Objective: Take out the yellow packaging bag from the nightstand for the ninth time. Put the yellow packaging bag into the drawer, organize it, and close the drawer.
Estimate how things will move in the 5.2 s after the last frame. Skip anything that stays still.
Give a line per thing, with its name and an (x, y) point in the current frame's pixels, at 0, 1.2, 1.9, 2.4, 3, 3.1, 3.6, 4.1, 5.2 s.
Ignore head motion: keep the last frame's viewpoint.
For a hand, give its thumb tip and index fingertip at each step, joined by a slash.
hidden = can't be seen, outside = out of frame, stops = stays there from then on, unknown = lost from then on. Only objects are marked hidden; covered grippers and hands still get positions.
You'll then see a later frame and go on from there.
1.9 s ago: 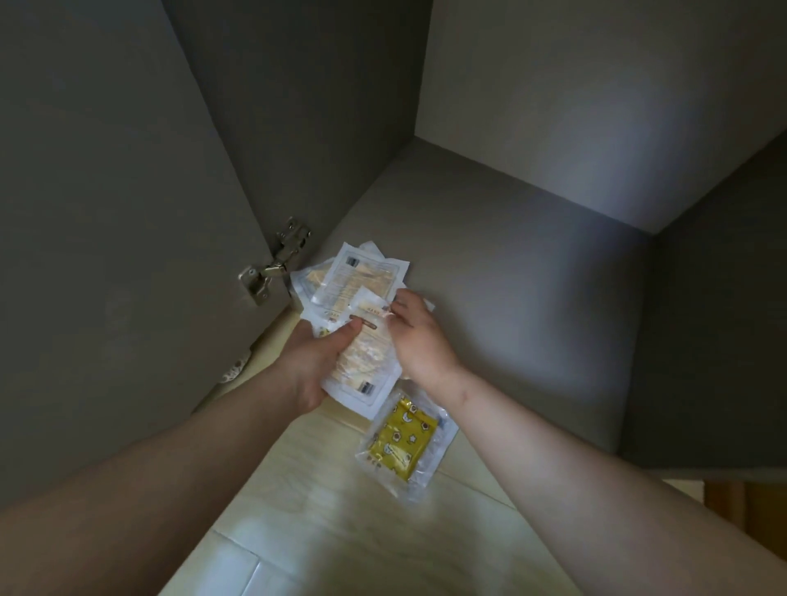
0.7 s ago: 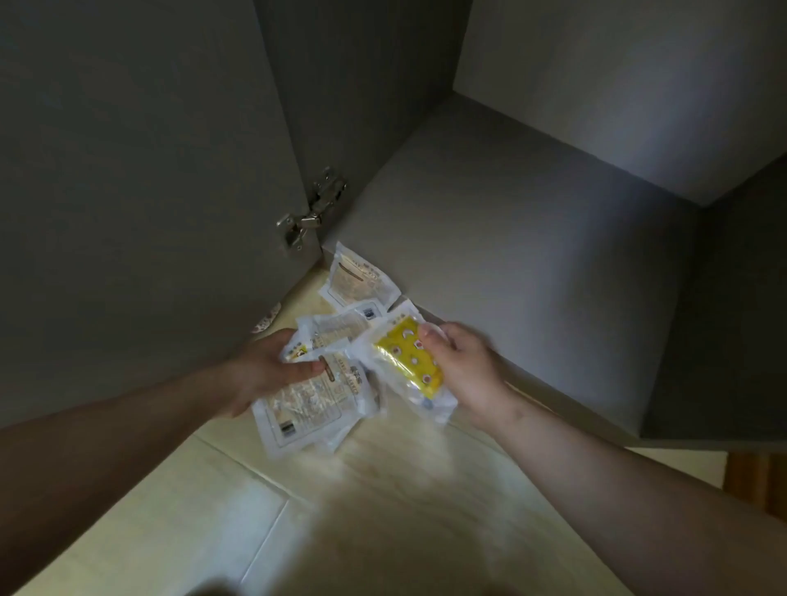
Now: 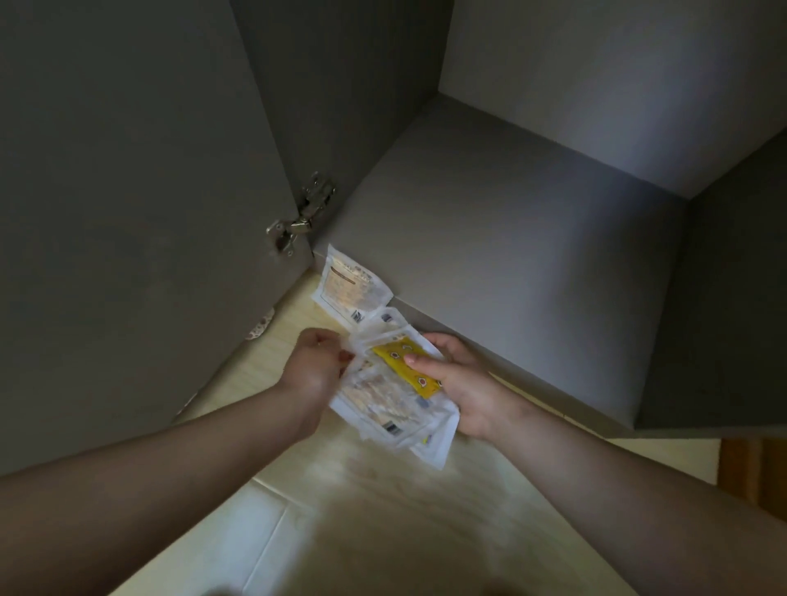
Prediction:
bunch of yellow and white packets: (391, 393) (386, 399) (357, 362) (264, 514) hidden hidden hidden hidden hidden
grey nightstand door: (129, 215) (129, 215) (129, 215) (129, 215) (129, 215) (129, 215) outside outside hidden
single yellow and white packet: (406, 362) (407, 364) (383, 347) (369, 476) hidden hidden hidden hidden hidden
single yellow and white packet: (350, 289) (355, 321) (326, 291) (117, 212) hidden hidden hidden hidden hidden
left hand: (335, 339)/(344, 335) (367, 337)/(375, 325) (358, 338)/(361, 317) (292, 453)/(320, 371) unknown
right hand: (397, 356)/(406, 339) (396, 362)/(410, 335) (372, 337)/(375, 333) (316, 484)/(301, 448) unknown

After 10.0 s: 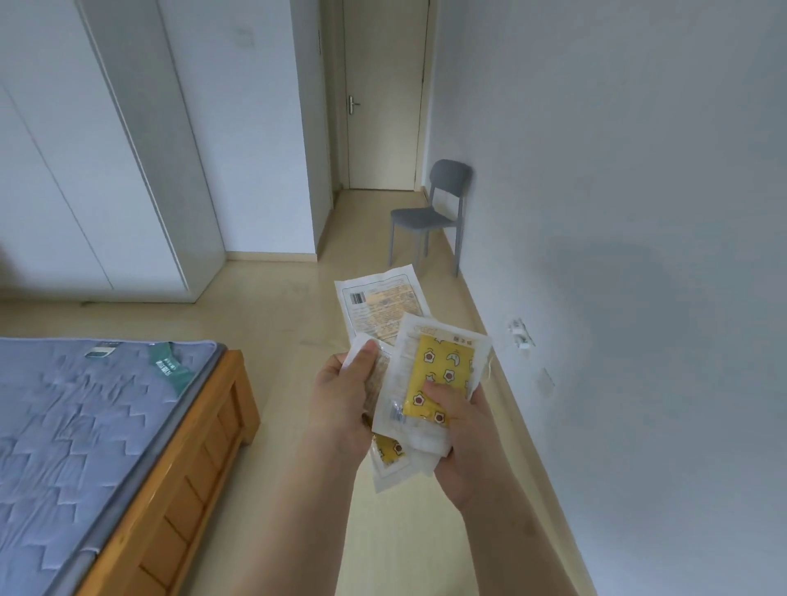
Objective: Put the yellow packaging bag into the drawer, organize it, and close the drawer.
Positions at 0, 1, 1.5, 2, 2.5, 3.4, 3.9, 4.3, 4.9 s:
bunch of yellow and white packets: (412, 375) (303, 167) (242, 159) (127, 151) (25, 145) outside outside outside outside
single yellow and white packet: (434, 381) (314, 170) (249, 160) (137, 150) (37, 145) outside outside outside outside
single yellow and white packet: (384, 305) (284, 146) (219, 143) (99, 136) outside outside outside outside outside
left hand: (376, 347)/(377, 359) (286, 159)/(290, 165) (226, 154)/(230, 153) (109, 148)/(112, 148) (6, 143)/(11, 144) outside outside outside outside
right hand: (416, 388)/(418, 355) (308, 171)/(307, 163) (246, 161)/(243, 157) (133, 152)/(129, 148) (33, 145)/(26, 144) outside outside outside outside

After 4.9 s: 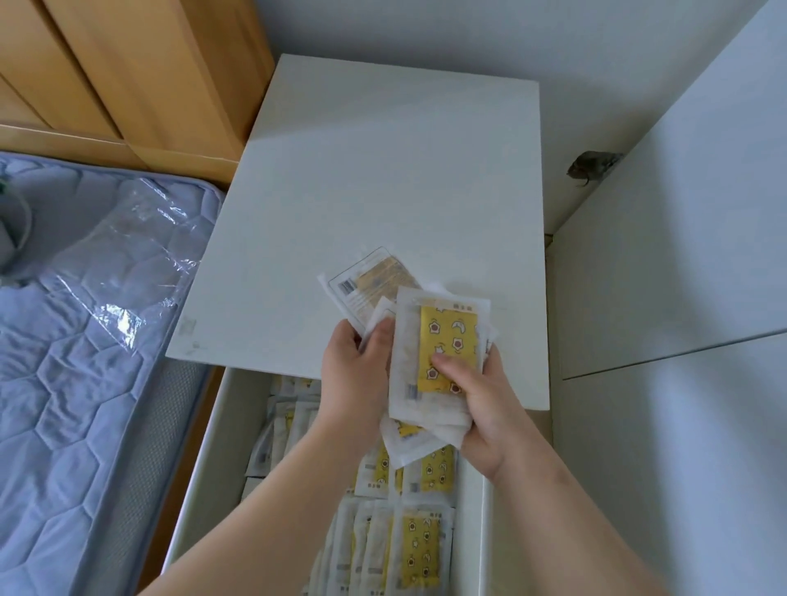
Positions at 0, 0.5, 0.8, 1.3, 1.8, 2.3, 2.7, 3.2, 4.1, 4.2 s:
bunch of yellow and white packets: (421, 350) (403, 364) (404, 373) (428, 387) (420, 397) (403, 431) (375, 491) (364, 434) (371, 430) (366, 421)
single yellow and white packet: (443, 354) (454, 382) (477, 392) (494, 383) (485, 382) (470, 407) (422, 471) (397, 409) hidden hidden
single yellow and white packet: (373, 286) (330, 272) (281, 248) hidden hidden hidden hidden hidden hidden hidden
left hand: (390, 314)/(395, 318) (335, 297)/(343, 304) (296, 281)/(299, 306) (363, 400)/(378, 400) (372, 373)/(368, 363) (355, 385)/(347, 387) (372, 501)/(353, 435) (364, 433)/(364, 419) (351, 424)/(352, 405) (345, 428)/(355, 404)
right hand: (424, 353)/(439, 329) (432, 386)/(457, 357) (452, 398)/(481, 379) (470, 400)/(491, 381) (442, 393)/(478, 381) (424, 428)/(441, 392) (384, 495)/(388, 461) (392, 406)/(383, 405) (393, 416)/(393, 409) (398, 403)/(389, 401)

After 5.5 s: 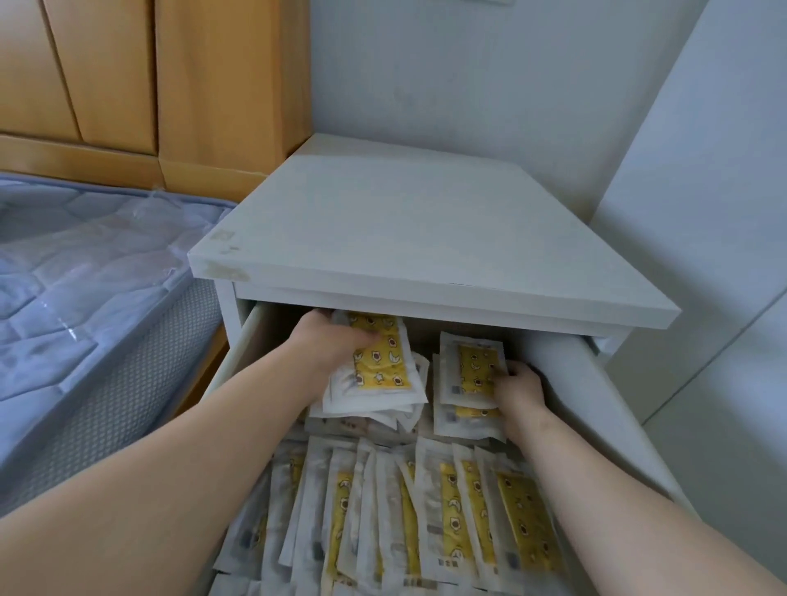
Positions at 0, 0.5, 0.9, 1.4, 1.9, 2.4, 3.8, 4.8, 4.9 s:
bunch of yellow and white packets: (375, 366) (375, 366) (383, 367) (382, 371) (418, 388) (414, 371) (458, 389) (444, 396) (442, 398)
left hand: (385, 344)/(362, 324) (386, 344)/(367, 330) (390, 345)/(370, 327) (390, 353)/(359, 327) (390, 328)/(418, 349) (395, 346)/(373, 319) (469, 368)/(460, 357) (441, 380)/(442, 339) (438, 379)/(440, 344)
right hand: (496, 373)/(485, 364) (446, 402)/(442, 384) (472, 452)/(443, 389) (443, 411)/(451, 398) (426, 373)/(433, 360) (441, 358)/(439, 358) (476, 376)/(494, 368) (467, 384)/(475, 358) (445, 396)/(459, 360)

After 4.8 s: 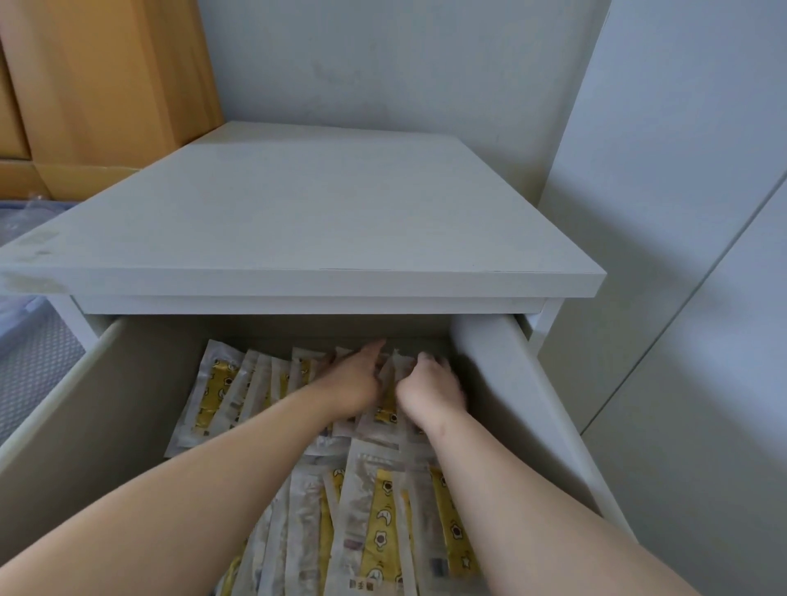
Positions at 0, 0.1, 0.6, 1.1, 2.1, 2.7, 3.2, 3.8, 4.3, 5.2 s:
bunch of yellow and white packets: (385, 396) (383, 398) (377, 398) (380, 398) (382, 396) (387, 394) (393, 391) (383, 395) (375, 394) (337, 404)
left hand: (380, 378)/(381, 333) (377, 378)/(381, 338) (369, 376)/(372, 346) (371, 367)/(374, 366) (348, 357)/(345, 351) (381, 360)/(365, 334) (391, 362)/(385, 335) (369, 361)/(369, 332) (361, 372)/(357, 333) (326, 362)/(316, 347)
right hand: (407, 380)/(418, 350) (382, 397)/(401, 354) (368, 424)/(381, 373) (399, 423)/(382, 371) (409, 415)/(383, 387) (402, 425)/(389, 374) (420, 423)/(422, 334) (411, 396)/(410, 358) (394, 388)/(395, 357) (338, 359)/(352, 343)

